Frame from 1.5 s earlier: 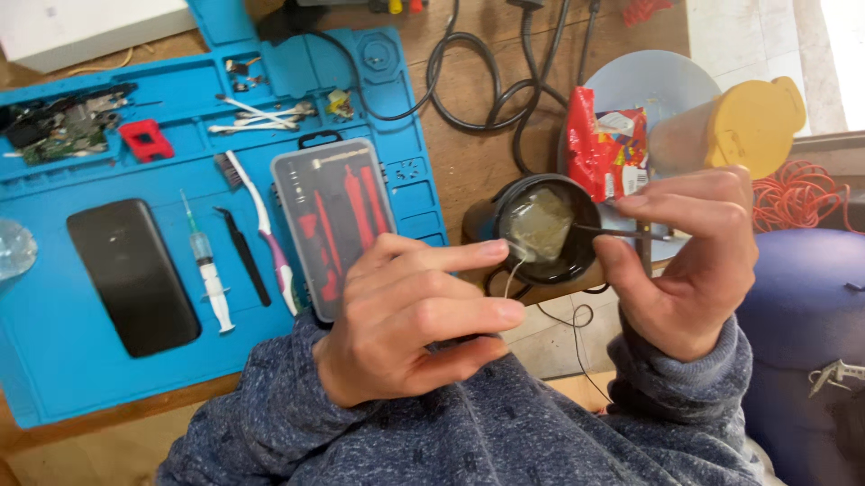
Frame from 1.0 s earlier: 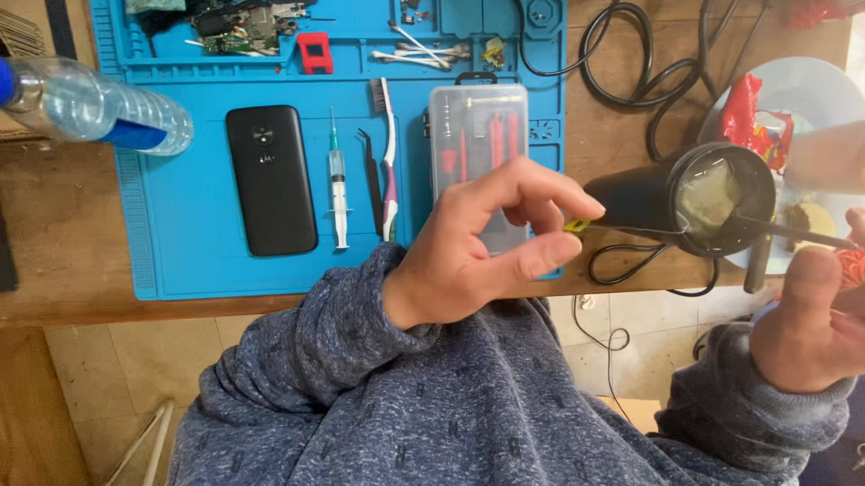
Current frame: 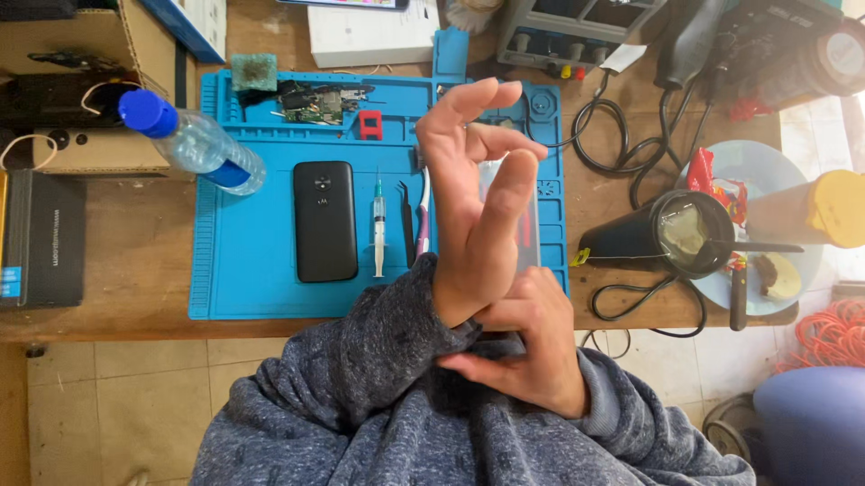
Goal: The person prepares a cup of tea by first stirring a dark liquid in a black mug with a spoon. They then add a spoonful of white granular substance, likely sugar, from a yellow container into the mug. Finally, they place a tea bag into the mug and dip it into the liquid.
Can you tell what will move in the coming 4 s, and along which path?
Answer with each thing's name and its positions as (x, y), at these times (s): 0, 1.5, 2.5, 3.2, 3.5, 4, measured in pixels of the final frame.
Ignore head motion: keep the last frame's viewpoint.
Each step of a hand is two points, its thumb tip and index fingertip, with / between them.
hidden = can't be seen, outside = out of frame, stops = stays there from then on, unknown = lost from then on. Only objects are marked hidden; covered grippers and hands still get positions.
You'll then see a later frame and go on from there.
left hand: (520, 167)/(493, 107) (687, 385)/(728, 410) (430, 138)/(474, 159) (360, 81)/(388, 123) (379, 77)/(418, 125) (422, 144)/(472, 159)
right hand: (446, 368)/(481, 347) (437, 365)/(385, 347) (419, 324)/(429, 323) (382, 309)/(387, 297) (407, 338)/(413, 333) (425, 358)/(408, 311)

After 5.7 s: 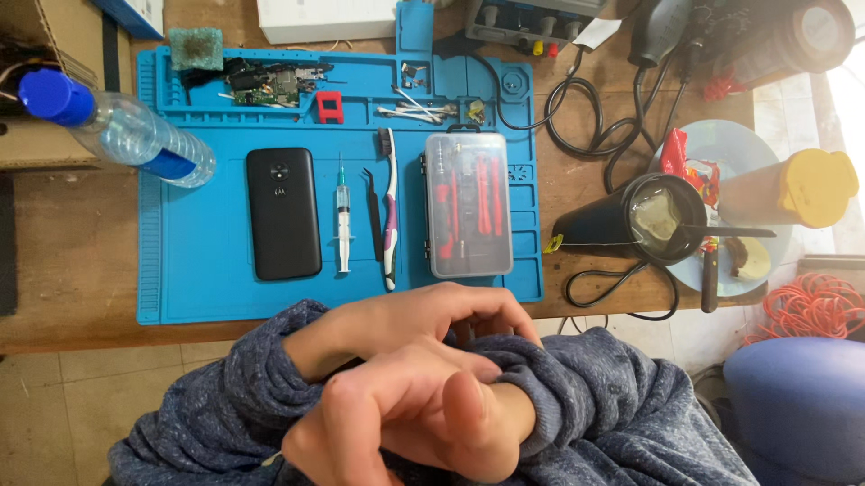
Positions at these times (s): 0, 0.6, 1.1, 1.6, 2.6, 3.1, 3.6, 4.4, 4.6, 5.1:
tea bag with string and yellow tag: (655, 216) (655, 216) (655, 216) (655, 216) (655, 216) (655, 216) (655, 216) (656, 208) (681, 196) (704, 187)
left hand: (501, 378)/(538, 355) (388, 272)/(396, 294) (511, 380)/(500, 373) (413, 413)/(426, 387) (508, 393)/(559, 392) (548, 334)/(555, 337) (590, 328)/(593, 299) (592, 257)/(583, 256) (609, 264)/(594, 260) (638, 223)/(627, 216)
right hand: (476, 381)/outside (380, 197)/(387, 210) (401, 145)/(419, 162) (370, 288)/(405, 282) outside unknown

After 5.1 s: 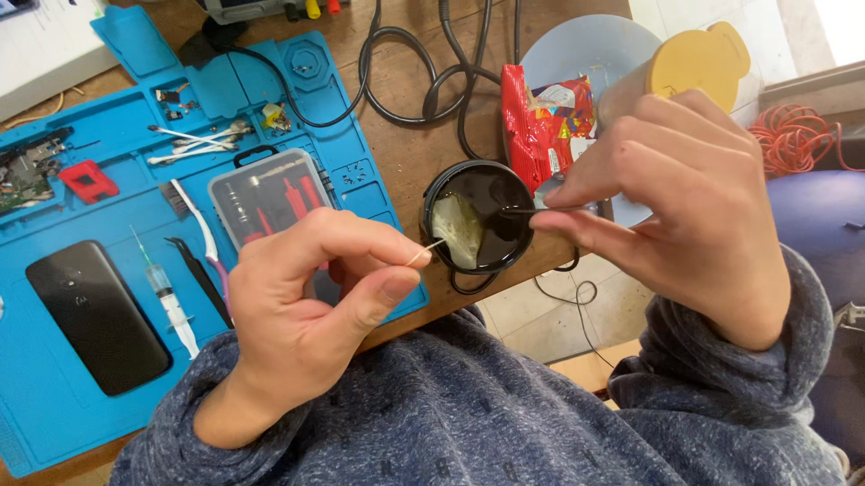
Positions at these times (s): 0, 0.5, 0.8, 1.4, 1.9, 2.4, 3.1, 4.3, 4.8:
tea bag with string and yellow tag: (458, 228) (447, 240) (428, 245) (449, 210) (466, 210) (471, 204) (478, 208) stops
metal spoon: (527, 211) (524, 218) (504, 236) (495, 225) (496, 226) (496, 228) (503, 239) hidden (500, 240)
left hand: (413, 279)/(410, 262) (383, 256)/(400, 245) (384, 254)/(395, 240) (374, 240)/(385, 236) (382, 247)/(393, 241) (375, 245)/(383, 240) (379, 248)/(386, 252) (381, 244)/(389, 251) (383, 245)/(392, 247)
right hand: (523, 219)/(568, 210) (548, 215)/(549, 209) (524, 242)/(524, 228) (514, 236)/(514, 225) (516, 234)/(514, 228) (510, 237)/(518, 231) (510, 247)/(529, 245) (505, 243)/(522, 240) (510, 250)/(518, 245)

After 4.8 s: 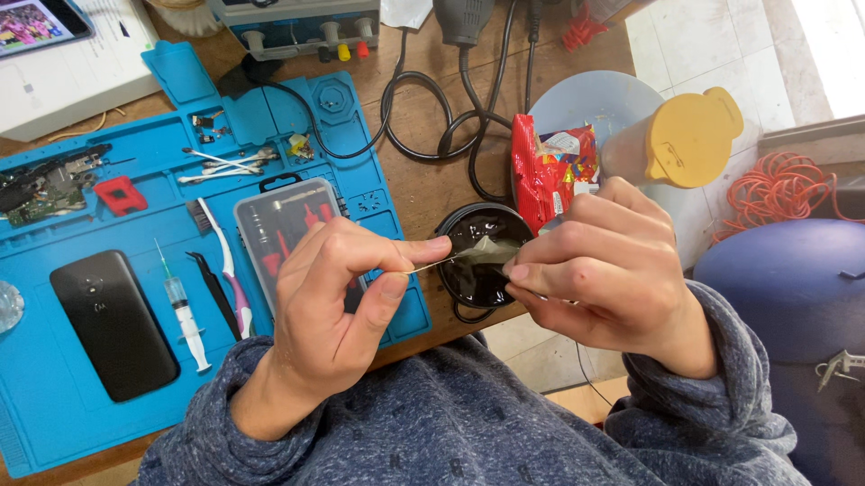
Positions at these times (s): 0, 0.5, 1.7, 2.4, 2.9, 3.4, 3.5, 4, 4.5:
tea bag with string and yellow tag: (485, 252) (492, 255) (468, 248) (456, 257) (451, 252) (465, 267) (462, 260) (484, 242) (501, 261)
metal spoon: (504, 277) (527, 267) (532, 270) (502, 279) (495, 272) (495, 269) (496, 268) (496, 265) (523, 299)
left hand: (399, 278)/(405, 278) (401, 280)/(404, 280) (395, 282)/(403, 286) (402, 287)/(406, 296) (407, 285)/(411, 288) (414, 289)/(413, 296) (415, 286)/(415, 293) (419, 287)/(419, 289) (418, 283)/(422, 279)
right hand: (513, 287)/(521, 283) (550, 280)/(549, 270) (598, 292)/(601, 285) (526, 286)/(524, 280) (518, 280)/(524, 272) (511, 276)/(514, 265) (508, 269)/(510, 256) (509, 278)/(508, 267) (554, 326)/(573, 322)

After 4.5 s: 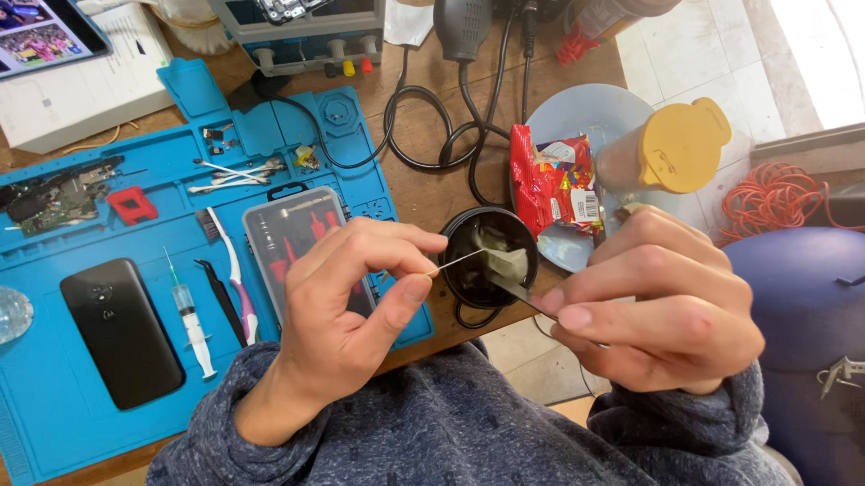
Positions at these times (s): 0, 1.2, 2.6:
tea bag with string and yellow tag: (503, 259) (482, 270) (464, 254)
metal spoon: (524, 296) (630, 312) (494, 284)
left hand: (424, 281)/(428, 279) (421, 278)/(422, 284) (385, 290)/(381, 303)
right hand: (555, 321)/(573, 317) (809, 426)/(773, 389) (520, 304)/(514, 293)

